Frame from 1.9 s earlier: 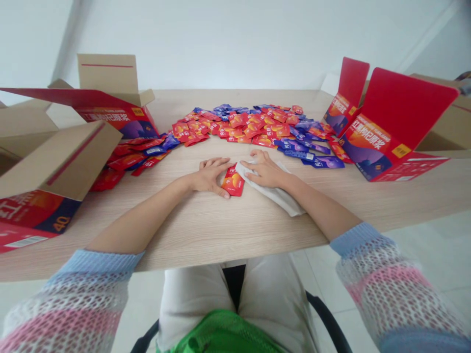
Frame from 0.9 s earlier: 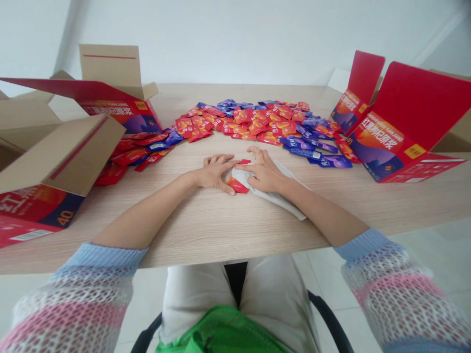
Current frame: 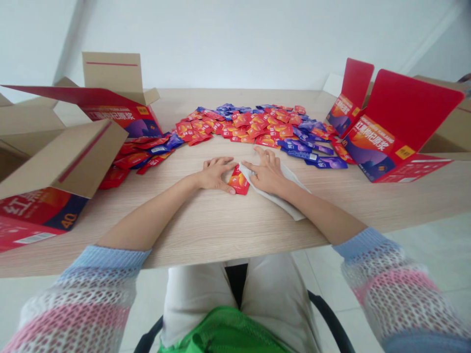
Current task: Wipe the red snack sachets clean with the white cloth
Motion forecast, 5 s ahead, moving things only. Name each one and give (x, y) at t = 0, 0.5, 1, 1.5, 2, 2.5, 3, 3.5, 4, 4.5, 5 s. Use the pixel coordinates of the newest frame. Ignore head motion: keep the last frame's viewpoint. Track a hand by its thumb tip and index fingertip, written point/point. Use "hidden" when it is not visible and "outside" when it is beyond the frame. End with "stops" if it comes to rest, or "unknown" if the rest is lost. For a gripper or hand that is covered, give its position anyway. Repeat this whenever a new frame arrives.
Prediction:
white cloth: (278, 192) (273, 200) (273, 196) (280, 192) (282, 190) (281, 190) (281, 188) (281, 187) (282, 177) (274, 196) (273, 190)
red snack sachet: (238, 179) (239, 176) (243, 168) (240, 173) (236, 172) (237, 170) (230, 164) (237, 166) (251, 174) (243, 187) (240, 182)
right hand: (253, 176)/(243, 164) (237, 203)/(229, 184) (237, 192)/(237, 168) (261, 164)/(267, 152) (249, 187)/(247, 173) (253, 188)/(242, 187) (255, 172)/(251, 166) (262, 162)/(258, 156) (283, 146)/(281, 157) (248, 184)/(243, 175) (247, 204)/(235, 190)

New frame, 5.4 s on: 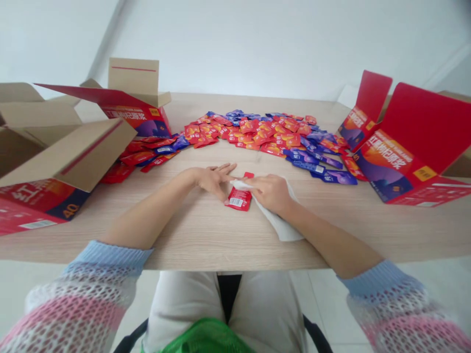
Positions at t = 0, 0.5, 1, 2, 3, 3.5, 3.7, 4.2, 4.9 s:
white cloth: (275, 213) (269, 210) (264, 200) (279, 192) (277, 190) (267, 198) (267, 199) (268, 195) (282, 183)
red snack sachet: (241, 195) (236, 193) (245, 177) (240, 188) (240, 188) (244, 175) (245, 174) (245, 179) (241, 182)
left hand: (226, 202)/(241, 182) (226, 207)/(242, 178) (232, 208)/(244, 178) (234, 198)/(237, 162) (235, 197)/(235, 168) (233, 198)/(236, 169) (234, 198)/(236, 169) (236, 197)/(224, 155) (230, 199)/(238, 169)
right hand: (249, 187)/(243, 182) (251, 187)/(244, 178) (235, 207)/(224, 195) (251, 182)/(246, 169) (251, 188)/(240, 173) (243, 203)/(227, 191) (243, 201)/(228, 189) (250, 189)/(241, 190) (285, 160)/(287, 177)

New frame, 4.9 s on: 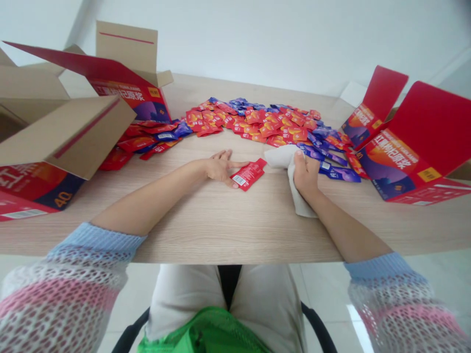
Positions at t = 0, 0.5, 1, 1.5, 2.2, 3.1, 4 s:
white cloth: (292, 177) (279, 183) (280, 186) (270, 197) (281, 188) (277, 190) (273, 189)
red snack sachet: (248, 175) (248, 175) (247, 175) (250, 164) (244, 175) stops
right hand: (297, 155)/(297, 172) (276, 162)/(277, 150) (263, 168)/(265, 156) (251, 194)/(233, 180) (256, 182)/(250, 162) (261, 190)/(245, 174) (273, 165)/(265, 155)

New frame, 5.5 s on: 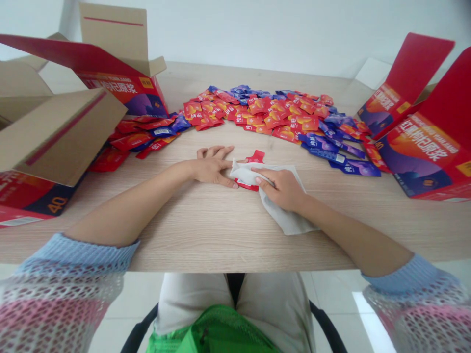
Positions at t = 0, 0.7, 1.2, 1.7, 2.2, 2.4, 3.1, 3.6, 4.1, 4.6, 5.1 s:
white cloth: (278, 199) (300, 161) (280, 184) (274, 195) (285, 183) (280, 183) (281, 183) (274, 191) (279, 187) (285, 192) (285, 213)
red snack sachet: (251, 170) (252, 172) (249, 175) (252, 166) (252, 171) (249, 174) (249, 178) (248, 175) (247, 180) (250, 175) (253, 168)
right hand: (257, 180)/(250, 176) (306, 136)/(295, 139) (261, 174)/(251, 161) (261, 182)/(249, 179) (277, 155)/(271, 146) (258, 170)/(252, 153) (279, 163)/(269, 154) (250, 172)/(244, 167) (276, 158)/(264, 163) (267, 167)/(265, 160) (256, 187)/(254, 193)

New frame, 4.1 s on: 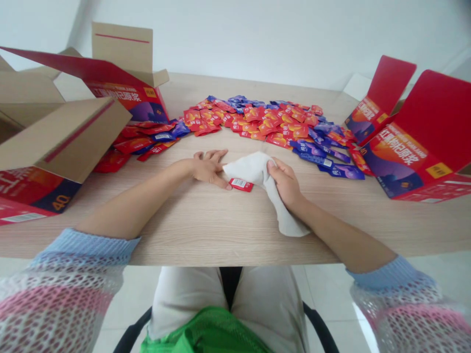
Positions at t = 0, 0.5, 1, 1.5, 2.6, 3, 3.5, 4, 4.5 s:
white cloth: (271, 187) (277, 193) (276, 211) (282, 180) (301, 175) (295, 177) (279, 175) (274, 186) (284, 178)
red snack sachet: (242, 182) (244, 175) (245, 168) (242, 172) (245, 168) (247, 161) (252, 170) (240, 172) (252, 171)
left hand: (228, 190)/(237, 165) (229, 191)/(239, 165) (227, 191)/(239, 165) (231, 192)/(241, 166) (234, 187)/(239, 156) (246, 178)/(245, 165) (237, 171)/(246, 167) (240, 173)/(249, 170) (238, 171)/(243, 163)
right hand: (267, 161)/(257, 166) (260, 169)/(259, 164) (249, 187)/(248, 194) (285, 152)/(277, 160) (301, 147)/(298, 156) (296, 148)/(296, 158) (287, 152)/(279, 143) (246, 185)/(241, 165) (263, 166)/(256, 157)

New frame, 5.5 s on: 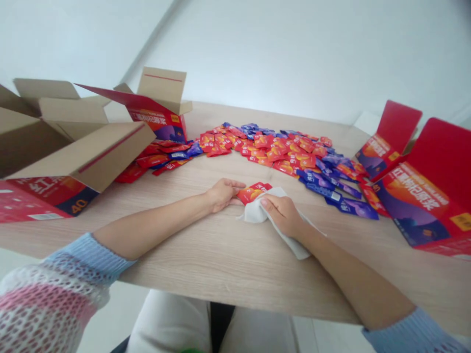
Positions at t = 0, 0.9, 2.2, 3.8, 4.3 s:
red snack sachet: (254, 192) (168, 142) (181, 147) stops
red snack sachet: hidden hidden hidden (247, 213) (257, 196)
left hand: (241, 194)/(248, 188) (178, 147)/(180, 142) (247, 158)/(252, 150) (247, 228)/(256, 199) (230, 215)/(251, 180)
right hand: (262, 201)/(263, 213) (267, 203)/(266, 205) (260, 203)/(257, 203) (268, 195)/(269, 192) (236, 240)/(231, 230)

